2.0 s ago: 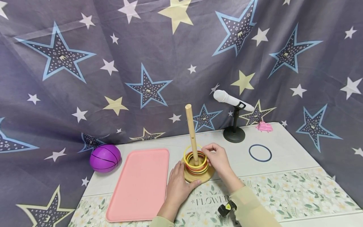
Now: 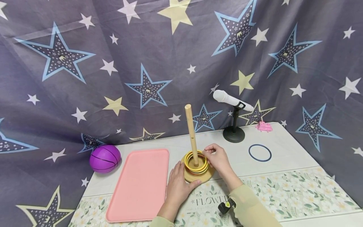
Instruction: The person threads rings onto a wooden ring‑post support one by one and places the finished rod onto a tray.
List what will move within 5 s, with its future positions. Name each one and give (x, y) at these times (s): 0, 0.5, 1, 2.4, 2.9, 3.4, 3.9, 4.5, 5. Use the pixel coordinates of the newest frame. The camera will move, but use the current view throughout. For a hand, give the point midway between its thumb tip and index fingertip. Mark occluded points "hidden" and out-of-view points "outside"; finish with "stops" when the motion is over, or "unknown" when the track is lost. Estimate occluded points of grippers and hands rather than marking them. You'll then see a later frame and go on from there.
right hand: (200, 151) (210, 148) (226, 146) (261, 142) (266, 144) (267, 148) (267, 149) stops

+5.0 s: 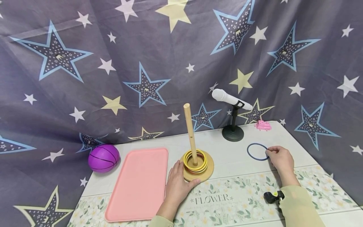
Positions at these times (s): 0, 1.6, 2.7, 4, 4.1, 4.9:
blue ring: (258, 151) (260, 156) (261, 153) (251, 140) (250, 139) (239, 134)
right hand: (265, 150) (264, 152) (265, 149) (256, 133) (255, 133) (244, 126)

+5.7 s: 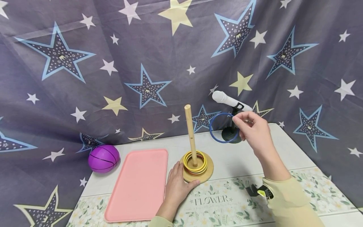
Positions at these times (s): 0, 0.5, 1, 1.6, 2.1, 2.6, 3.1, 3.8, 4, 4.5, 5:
blue ring: (224, 128) (215, 125) (206, 122) (195, 118) (190, 115) (189, 116) (190, 119) (191, 126) (192, 129) (193, 136) (194, 143)
right hand: (230, 119) (221, 116) (212, 113) (202, 108) (197, 106) (196, 108) (196, 112) (197, 119) (198, 122) (199, 129) (199, 135)

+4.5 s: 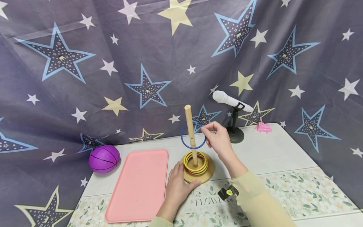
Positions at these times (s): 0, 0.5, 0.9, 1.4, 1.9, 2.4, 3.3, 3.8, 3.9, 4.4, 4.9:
blue ring: (193, 136) (195, 143) (195, 147) (194, 154) (194, 157) stops
right hand: (199, 129) (200, 135) (200, 140) (198, 146) (198, 150) (198, 152) (198, 153) (199, 151) (199, 151) (199, 148) (197, 147)

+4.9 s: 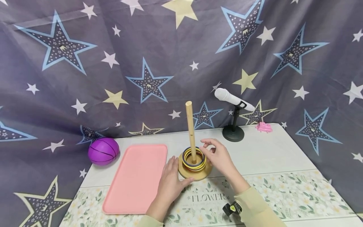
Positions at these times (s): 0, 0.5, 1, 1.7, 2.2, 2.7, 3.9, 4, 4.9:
yellow ring: (194, 158) (194, 158) (194, 158) (194, 158) (194, 158) (194, 158) (192, 158) (190, 158) (169, 158)
blue ring: (193, 157) (193, 157) (193, 157) (193, 157) (193, 157) (193, 157) (191, 156) (189, 156) (168, 157)
wooden ring post with round base: (193, 143) (193, 143) (193, 143) (193, 143) (193, 144) (193, 144) (191, 142) (189, 142) (165, 140)
left hand: (181, 167) (171, 164) (150, 161) (123, 166) (113, 173) (110, 176) (110, 179) stops
right hand: (196, 144) (193, 142) (189, 140) (186, 142) (186, 143) (187, 143) (183, 142) (182, 142) (158, 138)

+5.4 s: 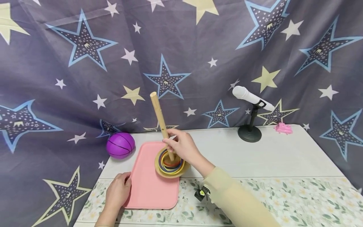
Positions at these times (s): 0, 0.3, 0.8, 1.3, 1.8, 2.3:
yellow ring: (171, 162) (163, 162) (158, 161) (159, 164) stops
blue ring: (172, 160) (164, 160) (158, 160) (159, 163) stops
wooden ring post with round base: (166, 140) (159, 139) (154, 140) (154, 144) stops
right hand: (159, 137) (152, 137) (147, 138) (146, 141) stops

